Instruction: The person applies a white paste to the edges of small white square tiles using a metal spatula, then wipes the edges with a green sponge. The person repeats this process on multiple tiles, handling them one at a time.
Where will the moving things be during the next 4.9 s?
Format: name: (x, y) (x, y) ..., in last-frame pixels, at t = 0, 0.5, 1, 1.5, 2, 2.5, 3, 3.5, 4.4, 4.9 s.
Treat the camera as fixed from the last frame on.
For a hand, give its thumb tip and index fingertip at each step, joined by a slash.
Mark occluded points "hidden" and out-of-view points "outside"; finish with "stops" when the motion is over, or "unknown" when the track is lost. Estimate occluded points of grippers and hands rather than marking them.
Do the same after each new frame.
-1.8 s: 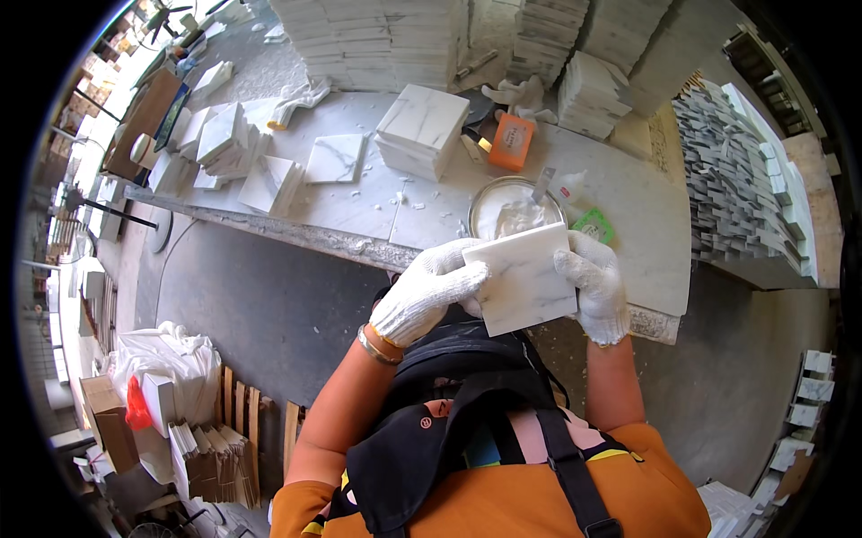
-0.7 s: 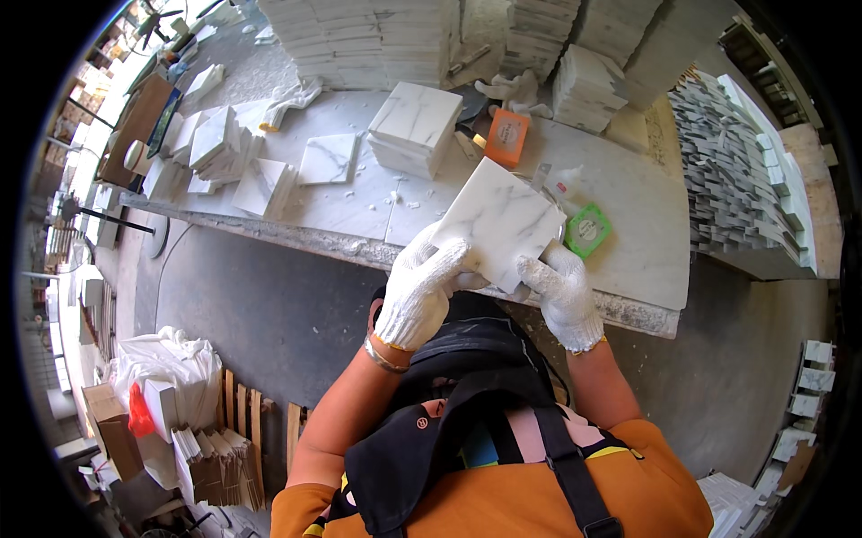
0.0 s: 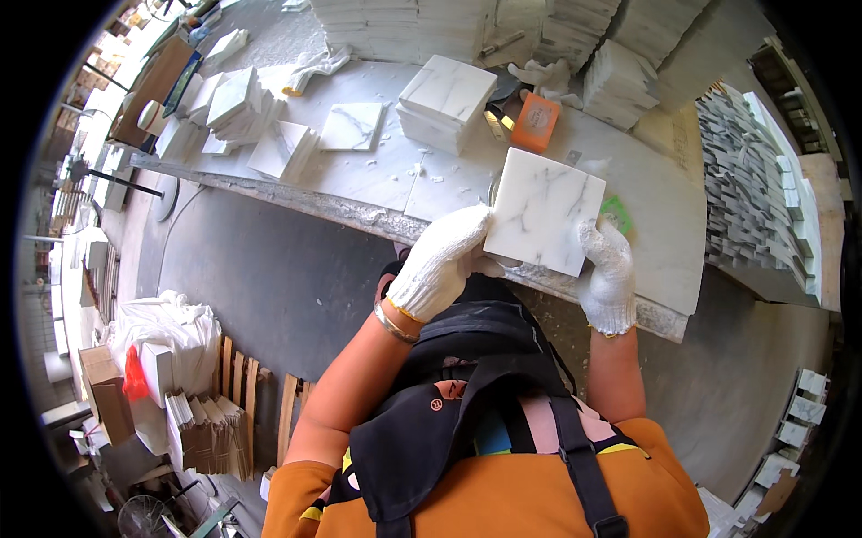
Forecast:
white marble square tile: (544, 211) (544, 212) (544, 213) (547, 220) (534, 242) (521, 215) (538, 230) (530, 250) (524, 260) (525, 266)
left hand: (472, 214)/(499, 219) (478, 215)/(508, 219) (479, 220)/(508, 220) (490, 228)/(506, 220) (490, 230)/(505, 221) (480, 222)/(491, 205) (504, 240)/(509, 221) (489, 205)/(498, 191) (495, 204)/(487, 171) (533, 264)/(518, 174)
right hand: (588, 229)/(565, 206) (595, 223)/(567, 205) (595, 221)/(565, 205) (593, 230)/(568, 203) (579, 241)/(553, 228) (570, 242)/(550, 210) (576, 245)/(560, 214) (571, 255)/(552, 235) (562, 260)/(545, 244) (548, 259)/(537, 256)

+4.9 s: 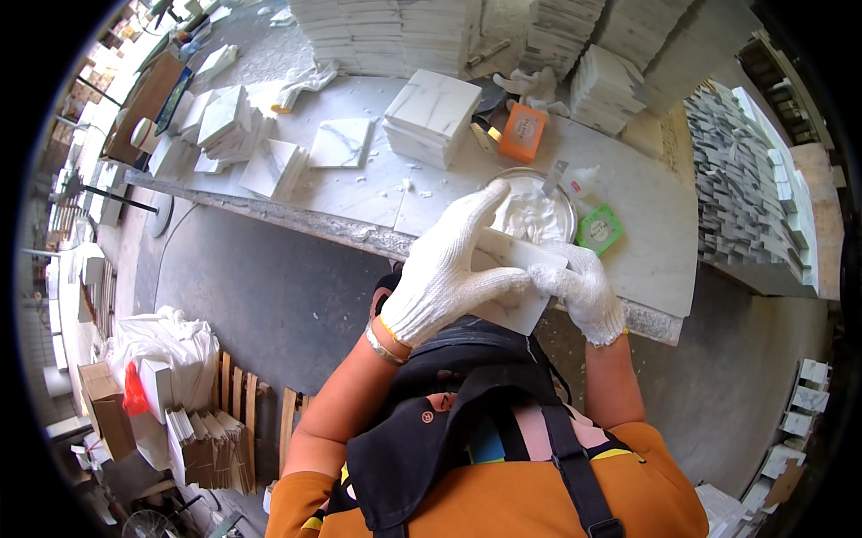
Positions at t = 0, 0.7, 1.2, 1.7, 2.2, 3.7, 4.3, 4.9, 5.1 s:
white marble square tile: (515, 280) (511, 277) (471, 233) (462, 225) (496, 235) (473, 263) (464, 259) (479, 258) (480, 258)
flat metal spatula: hidden hidden hidden hidden hidden hidden (518, 261) (544, 237) (551, 237)
left hand: (522, 278)/(505, 189) (512, 276)/(514, 249) (458, 222)/(466, 203) (446, 214)/(452, 193) (459, 225)/(472, 213) (473, 260)/(478, 251) (460, 256)/(466, 242) (483, 255)/(484, 240) (485, 255)/(487, 243)
right hand: (538, 272)/(527, 268) (541, 259)/(530, 254) (554, 251)/(544, 249) (528, 265)/(518, 257) (543, 247)/(524, 235) (577, 236)/(583, 227) (520, 282)/(511, 260) (566, 257)/(561, 251) (573, 254)/(568, 247)

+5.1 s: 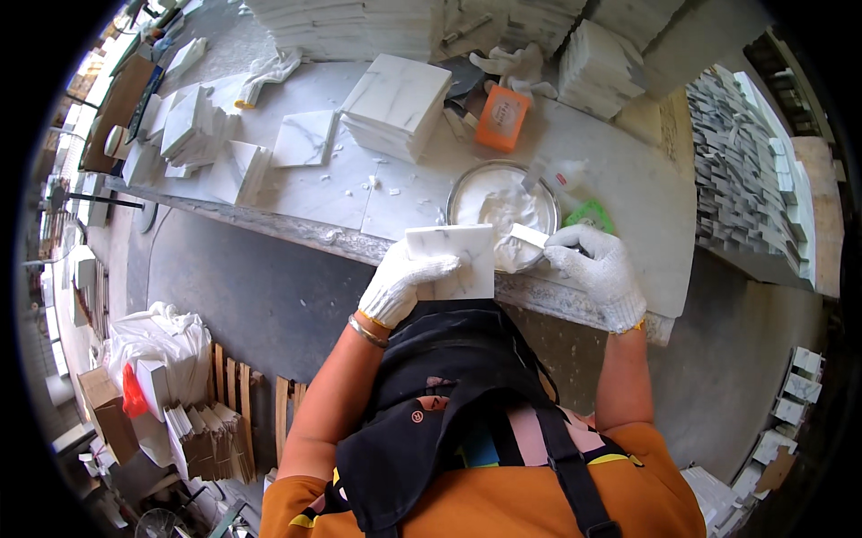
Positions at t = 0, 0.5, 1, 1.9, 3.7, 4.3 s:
flat metal spatula: (532, 237) (532, 225) (521, 227) (522, 227) (521, 235) (549, 243)
right hand: (555, 256)/(551, 247) (564, 242)/(557, 225) (555, 237)/(546, 224) (555, 245)/(551, 228) (556, 244)/(547, 230) (542, 250)/(541, 234)

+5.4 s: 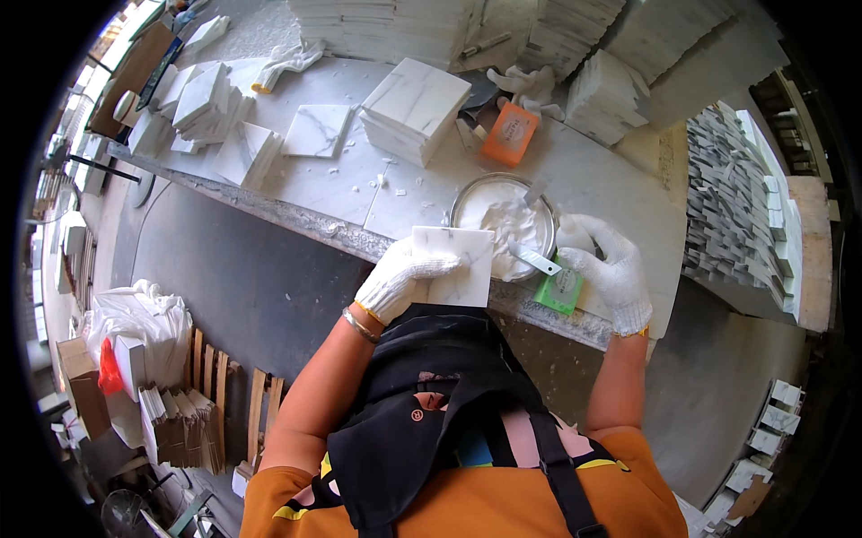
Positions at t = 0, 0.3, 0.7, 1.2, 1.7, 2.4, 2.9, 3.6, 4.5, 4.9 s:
green rectangular box: (559, 286) (559, 286) (559, 286) (559, 286) (559, 286) (559, 286) (559, 286) (564, 283) (607, 249) (607, 249)
small translucent glue bottle: (574, 235) (550, 247) (544, 248) (544, 247) (543, 247) (563, 233) (585, 187) (575, 185) stops
right hand: (564, 253)/(567, 222) (542, 263)/(541, 240) (539, 266)/(537, 243) (539, 265)/(538, 243) (538, 265)/(535, 242) (556, 248)/(556, 227) (573, 199)/(576, 182) (542, 304)/(569, 258) (580, 265)/(585, 256) (540, 267)/(545, 250)

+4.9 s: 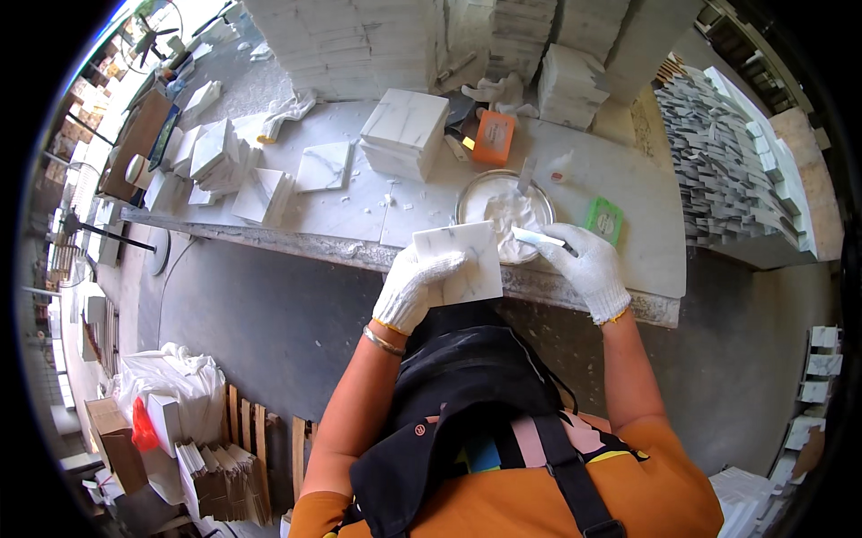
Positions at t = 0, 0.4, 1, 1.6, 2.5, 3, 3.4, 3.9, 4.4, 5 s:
white marble square tile: (459, 262) (457, 262) (460, 261) (461, 258) (400, 257) (398, 148) (422, 132) stops
flat metal spatula: (539, 238) (531, 229) (524, 225) (531, 220) (539, 236) (523, 186) (487, 133) (453, 126) (452, 129) (462, 129)
left hand: (456, 256)/(460, 244) (457, 257)/(457, 243) (458, 253)/(459, 241) (459, 250)/(460, 238) (400, 243)/(399, 238) (411, 123)/(408, 120) (436, 121)/(426, 89) (429, 172)/(414, 101) (426, 168)/(415, 103) (426, 165)/(413, 101)
right hand: (546, 246)/(547, 230) (553, 230)/(547, 222) (549, 230)/(545, 217) (558, 230)/(557, 216) (565, 251)/(562, 235) (537, 204)/(537, 198) (510, 152)/(508, 137) (480, 138)/(474, 123) (480, 140)/(474, 126) (489, 144)/(485, 129)

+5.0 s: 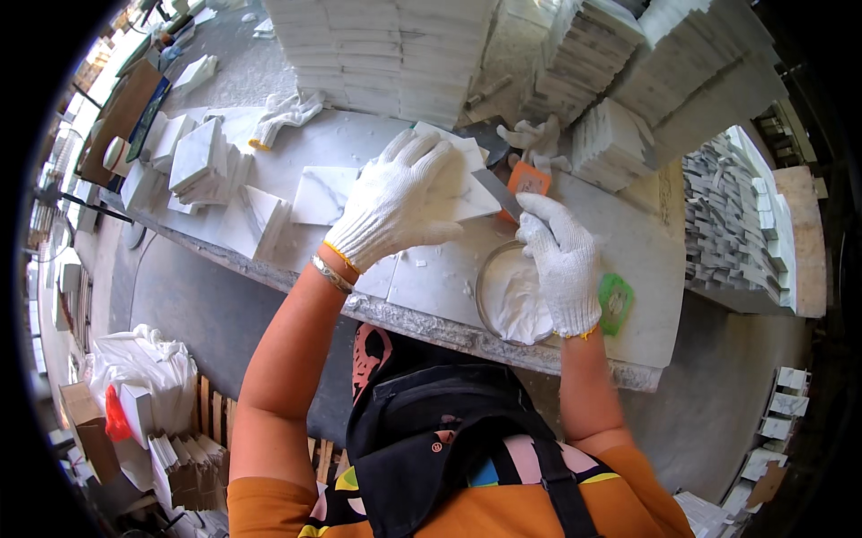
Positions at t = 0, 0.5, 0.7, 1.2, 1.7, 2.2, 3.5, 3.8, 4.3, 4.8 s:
white marble square tile: (453, 188) (449, 186) (451, 186) (449, 183) (451, 183) (453, 183) (427, 273) stops
flat metal spatula: (497, 192) (479, 197) (481, 185) (469, 194) (506, 212) (545, 271) (420, 283) (425, 295) (431, 297) (432, 297)
right hand: (527, 222)/(525, 202) (512, 220)/(508, 201) (514, 209)/(508, 191) (505, 217)/(501, 201) (540, 241)/(536, 220) (560, 301)/(560, 273) (461, 297)/(447, 275) (466, 306)/(453, 288) (469, 308)/(457, 291) (468, 312)/(458, 293)

